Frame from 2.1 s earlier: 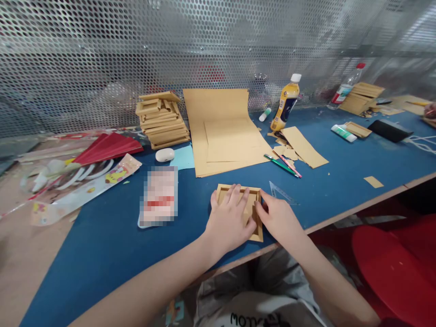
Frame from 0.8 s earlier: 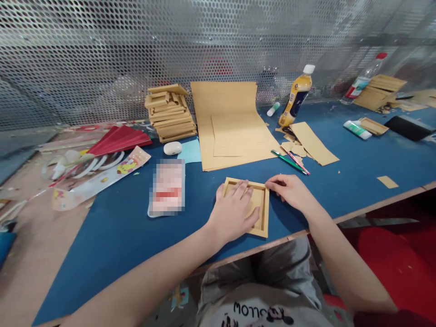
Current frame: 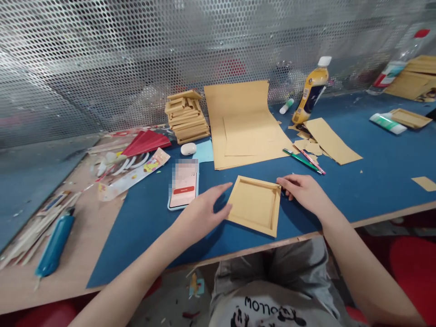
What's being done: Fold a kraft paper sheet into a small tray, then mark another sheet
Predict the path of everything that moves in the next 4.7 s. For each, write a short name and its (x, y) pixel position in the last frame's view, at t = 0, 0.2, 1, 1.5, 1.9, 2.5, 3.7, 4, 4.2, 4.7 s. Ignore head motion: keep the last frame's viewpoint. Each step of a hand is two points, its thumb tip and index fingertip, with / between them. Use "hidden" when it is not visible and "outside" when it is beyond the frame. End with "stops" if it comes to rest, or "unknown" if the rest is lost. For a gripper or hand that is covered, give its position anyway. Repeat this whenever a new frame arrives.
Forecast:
kraft paper tray: (255, 204) (253, 206) (256, 201) (250, 184) (248, 186) (239, 185) stops
left hand: (230, 203)/(233, 183) (228, 223)/(229, 198) (227, 210)/(230, 195) (232, 199)/(232, 187) (237, 198)/(240, 193) (246, 205)/(246, 197) (239, 193)/(243, 186) (245, 204)/(245, 187) stops
right hand: (277, 180)/(278, 186) (275, 183)/(274, 187) (278, 183)/(276, 184) (281, 183)/(277, 176) (279, 186)/(275, 178) (272, 194)/(267, 192) (270, 197)/(266, 174) (268, 197)/(265, 178) (268, 198)/(265, 179) (266, 199)/(266, 188)

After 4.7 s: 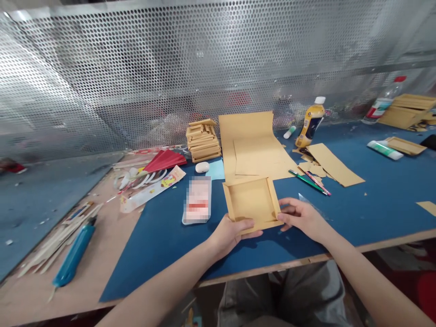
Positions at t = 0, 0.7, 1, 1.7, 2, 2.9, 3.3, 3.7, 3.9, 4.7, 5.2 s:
kraft paper tray: (252, 203) (251, 211) (251, 216) (253, 205) (258, 197) (199, 116) (197, 121) stops
kraft paper sheet: (256, 156) (256, 156) (256, 156) (256, 156) (256, 156) (256, 156) (256, 156) (256, 156) (256, 156) (259, 155) (258, 144)
left hand: (258, 223)/(255, 203) (223, 192)/(223, 181) (225, 194)/(227, 193) (228, 197)/(225, 184) (241, 202)/(244, 198) (182, 109)/(182, 112) (180, 112)/(181, 114) (183, 113)/(183, 116) (179, 112)/(173, 110) (243, 149)/(238, 147) (240, 130)/(236, 128)
right hand: (277, 215)/(275, 206) (277, 220)/(274, 210) (278, 223)/(273, 214) (280, 215)/(276, 206) (285, 204)/(280, 200) (281, 216)/(273, 207) unknown

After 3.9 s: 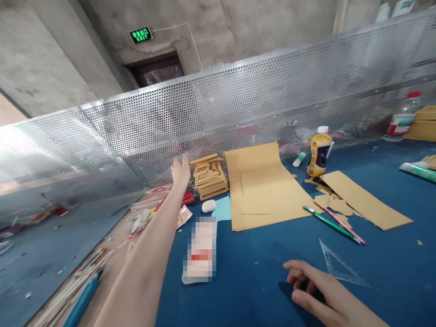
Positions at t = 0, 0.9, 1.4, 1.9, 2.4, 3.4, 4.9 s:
kraft paper sheet: (266, 190) (268, 189) (263, 179) (273, 244) (283, 298) (299, 295) (325, 300)
clear triangle ruler: (337, 265) (337, 265) (337, 265) (337, 265) (335, 260) (297, 263) (270, 253)
pink pencil: (345, 226) (345, 226) (345, 226) (345, 226) (345, 226) (345, 226) (326, 216)
left hand: (186, 156)/(181, 155) (250, 183)/(245, 180) (244, 166)/(240, 164) (250, 198)/(247, 203) (272, 238)/(264, 241) outside (295, 303)/(284, 258)
right hand: (293, 289)/(282, 270) (293, 296)/(283, 278) (294, 296)/(288, 289) (363, 303)/(352, 301) (335, 272)/(347, 264) (306, 257)/(300, 249) (315, 202)/(308, 198)

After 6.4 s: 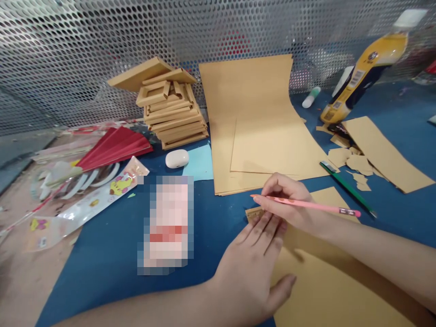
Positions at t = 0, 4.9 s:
pink pencil: (307, 205) (270, 235)
right hand: (257, 198)/(265, 199) (258, 214)/(245, 213)

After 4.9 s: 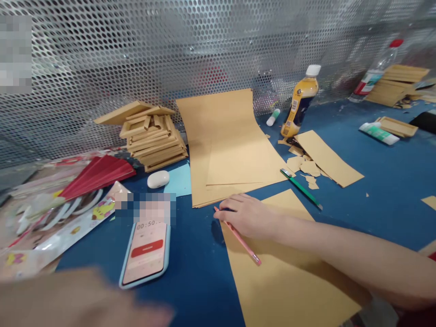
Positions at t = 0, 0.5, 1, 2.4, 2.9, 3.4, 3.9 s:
white earbud case: (158, 179) (158, 179) (158, 179) (191, 195) (206, 207) (211, 221) (211, 246)
white earbud: hidden (198, 237) (208, 238) (220, 218) (227, 202) (218, 218) hidden
right hand: (228, 219)/(217, 220) (231, 232)/(222, 240) (228, 223)/(224, 231) (224, 222)/(213, 218) (231, 207)/(219, 200) (228, 220)/(215, 217) (229, 233)/(215, 238)

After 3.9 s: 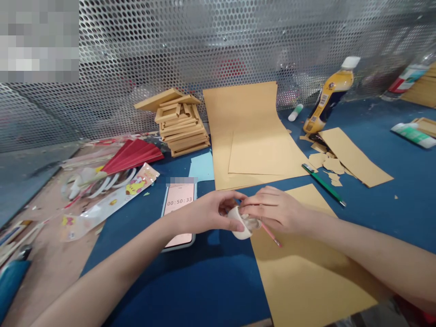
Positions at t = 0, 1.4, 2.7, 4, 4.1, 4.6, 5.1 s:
pink pencil: (262, 223) (262, 223) (265, 206) (275, 185) (275, 185) stops
white earbud case: (240, 223) (240, 226) hidden (189, 160) stops
left hand: (246, 231)/(252, 203) (244, 232)/(255, 212) (204, 169)/(203, 161) (281, 261)/(275, 216) (281, 260)/(275, 216) unknown
right hand: (256, 214)/(243, 218) (255, 223)/(242, 222) (255, 197)/(262, 201) (256, 179)/(254, 186) (256, 180)/(254, 183) (255, 183)/(256, 184) (252, 186)/(262, 189)

